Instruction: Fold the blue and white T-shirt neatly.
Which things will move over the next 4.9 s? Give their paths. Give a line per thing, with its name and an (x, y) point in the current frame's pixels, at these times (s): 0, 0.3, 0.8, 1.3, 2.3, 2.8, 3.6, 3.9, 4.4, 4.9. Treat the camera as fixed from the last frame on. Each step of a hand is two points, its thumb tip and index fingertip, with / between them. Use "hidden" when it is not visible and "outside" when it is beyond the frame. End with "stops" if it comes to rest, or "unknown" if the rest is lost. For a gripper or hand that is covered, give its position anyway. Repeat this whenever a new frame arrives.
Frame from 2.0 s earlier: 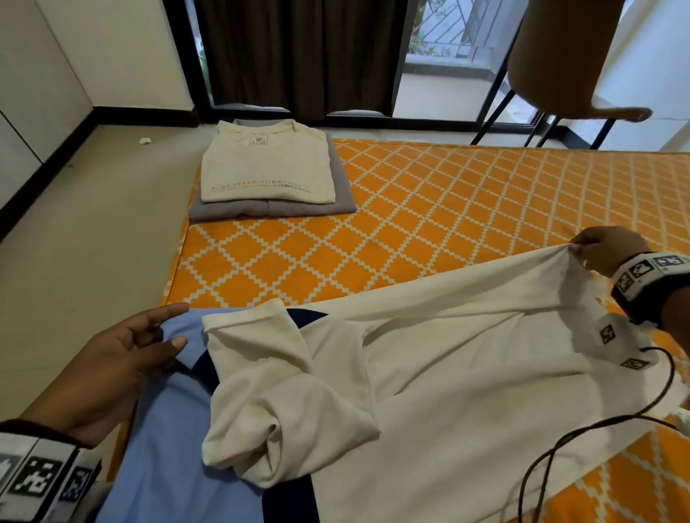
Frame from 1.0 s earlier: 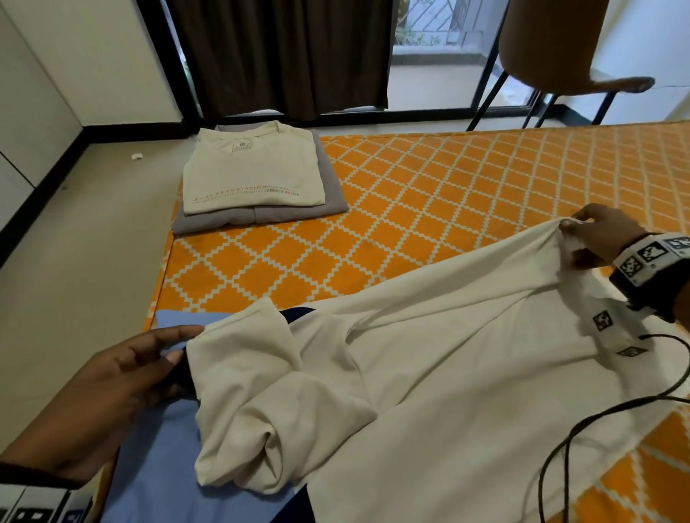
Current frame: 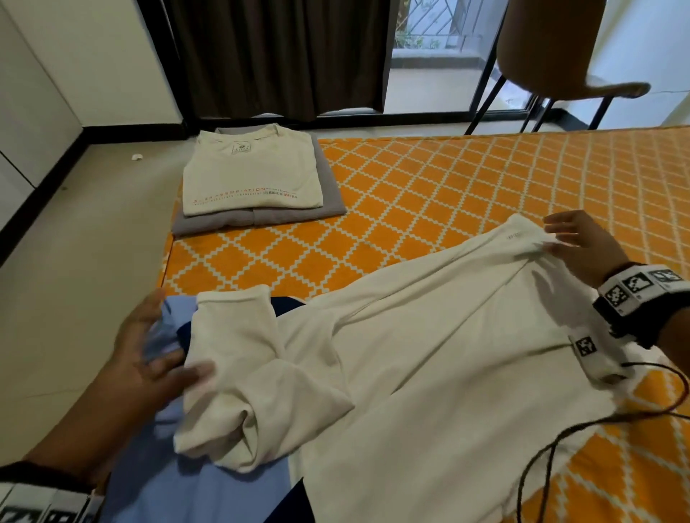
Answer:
blue and white long-sleeved T-shirt: (377, 404) (376, 403) (338, 408) (355, 386) (364, 368) (365, 375) (365, 385) (370, 383) (402, 350) (477, 342)
left hand: (204, 406)/(180, 291) (226, 398)/(228, 329) (186, 373)/(169, 339) (212, 396)/(201, 361) outside/(297, 477) outside/(312, 503) outside (314, 511)/(304, 473) (493, 273)/(486, 278) (545, 240)/(531, 233)
right hand: (546, 248)/(544, 227) (382, 358)/(362, 296) (223, 219)/(233, 229) (356, 302)/(337, 297) (664, 311)/(672, 326) outside (596, 389)/(575, 336) (626, 300)/(636, 288) (630, 310)/(650, 296) (664, 378)/(679, 338)

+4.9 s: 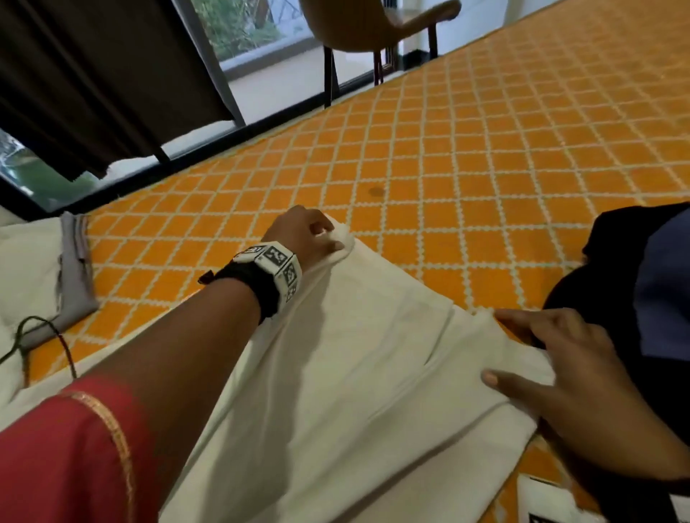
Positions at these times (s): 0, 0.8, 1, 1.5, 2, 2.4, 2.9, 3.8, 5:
blue and white long-sleeved T-shirt: (270, 421) (274, 414) (223, 386) (219, 408) (168, 486) (161, 507) outside outside outside
left hand: (343, 236)/(330, 232) (313, 209)/(311, 201) (437, 288)/(416, 287) (465, 316)/(464, 314) outside outside outside outside outside
right hand: (484, 374)/(491, 310) (490, 377)/(488, 346) (492, 372)/(487, 352) (494, 367)/(489, 357) (488, 350)/(482, 342) (479, 254)/(458, 249) (439, 294)/(464, 282) (486, 374)/(504, 328) (450, 412)/(407, 342)

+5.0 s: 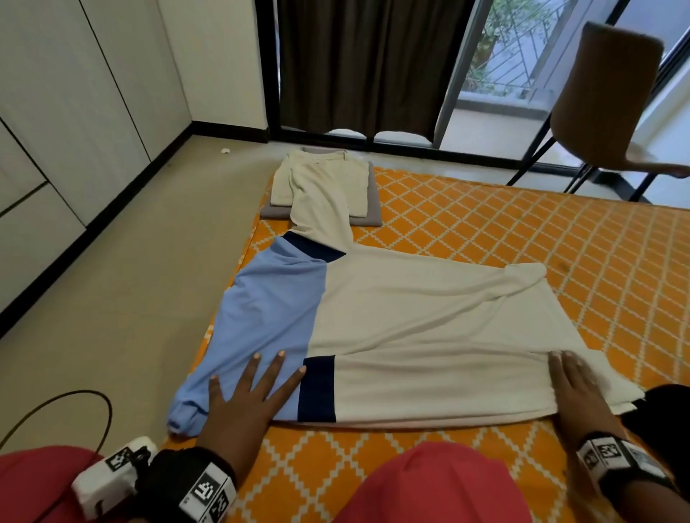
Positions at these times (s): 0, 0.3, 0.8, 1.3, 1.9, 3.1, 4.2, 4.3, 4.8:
blue and white long-sleeved T-shirt: (383, 334) (382, 346) (381, 351) (381, 351) (358, 334) (386, 325) (387, 349) (390, 347) (393, 356)
left hand: (221, 451)/(289, 380) (212, 503)/(279, 404) (254, 453)/(299, 387) (242, 327)/(253, 313) (232, 296)/(234, 280) (248, 292)/(265, 314) (255, 298)/(252, 277) (256, 298)/(260, 284) (239, 312)/(226, 287)
right hand: (561, 399)/(561, 352) (601, 406)/(617, 369) (611, 418)/(628, 376) (396, 233)/(392, 220) (319, 215)/(315, 193) (286, 340)/(272, 337) (302, 330)/(307, 344) (302, 335)/(304, 348) (309, 352)/(314, 362)

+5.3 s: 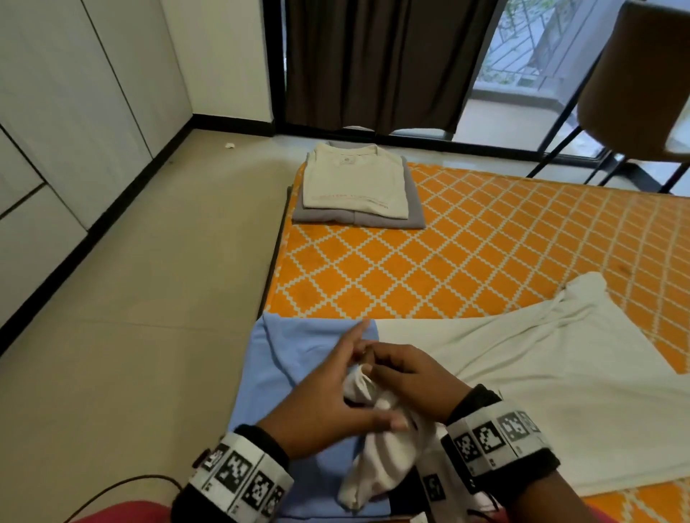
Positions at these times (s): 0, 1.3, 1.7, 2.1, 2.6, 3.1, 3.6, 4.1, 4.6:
blue and white long-sleeved T-shirt: (464, 383) (442, 396) (443, 395) (444, 394) (446, 393) (441, 401) (449, 403) stops
left hand: (401, 409)/(371, 316) (317, 312)/(323, 313) unknown
right hand: (364, 364)/(364, 380) (672, 312)/(664, 293) unknown

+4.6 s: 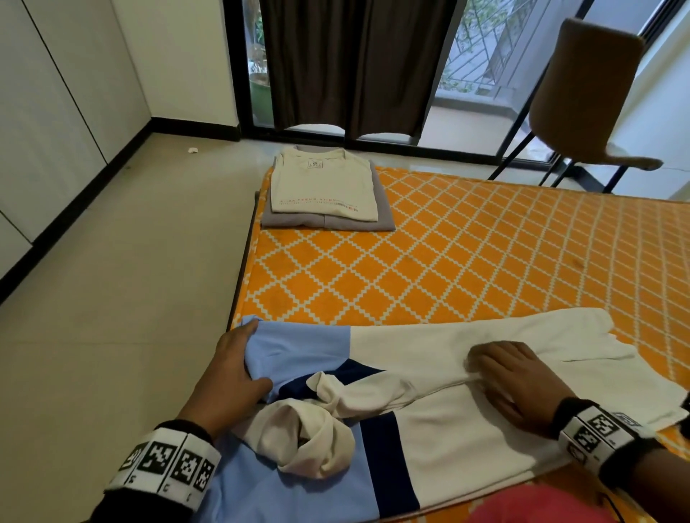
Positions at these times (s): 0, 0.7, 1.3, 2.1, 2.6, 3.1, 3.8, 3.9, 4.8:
left hand: (265, 382)/(261, 320) (241, 348)/(253, 324) (238, 330)/(243, 333) (173, 327)/(205, 309) (293, 383)/(306, 328) (288, 383)/(308, 328) (269, 409)/(304, 336) (266, 413)/(302, 337) (320, 376)/(309, 334)
right hand: (479, 377)/(469, 366) (430, 387)/(422, 344) (430, 388)/(422, 344) (432, 386)/(421, 345) (450, 387)/(441, 340) (536, 370)/(530, 330) (590, 333)/(585, 293) (566, 334)/(562, 296) (548, 356)/(540, 329)

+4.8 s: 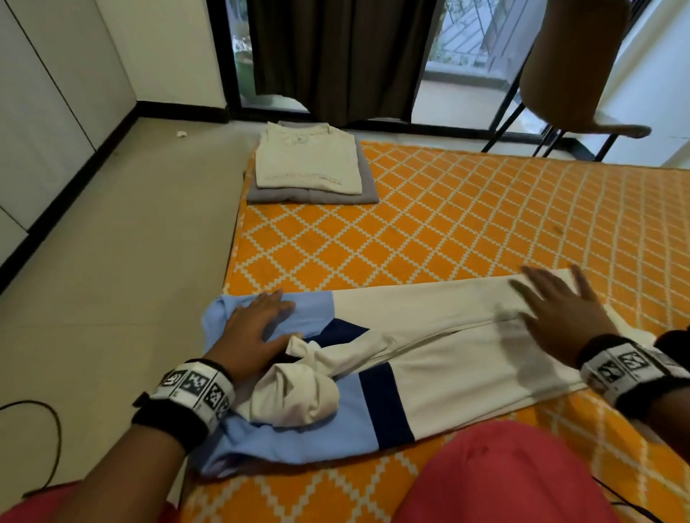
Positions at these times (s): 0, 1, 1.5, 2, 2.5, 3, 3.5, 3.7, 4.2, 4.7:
blue and white long-sleeved T-shirt: (410, 361) (421, 352) (409, 345) (415, 349) (414, 352) (410, 348) (411, 350) (414, 346) (413, 345) (410, 350)
left hand: (305, 333)/(295, 298) (291, 304)/(288, 330) (342, 372)/(333, 343) (318, 331)/(314, 332) (301, 328)/(310, 334) (306, 333)/(313, 335) (304, 319)/(312, 323) (309, 333)/(314, 336) (315, 377)/(326, 371) (322, 382)/(343, 353)
right hand: (517, 311)/(513, 287) (314, 328)/(326, 292) (451, 221)/(431, 208) (581, 211)/(573, 209) (564, 200)/(576, 190) (562, 249)/(577, 253) (567, 254)/(595, 231) (577, 258)/(577, 243) (634, 252)/(632, 255) (617, 283)/(635, 236)

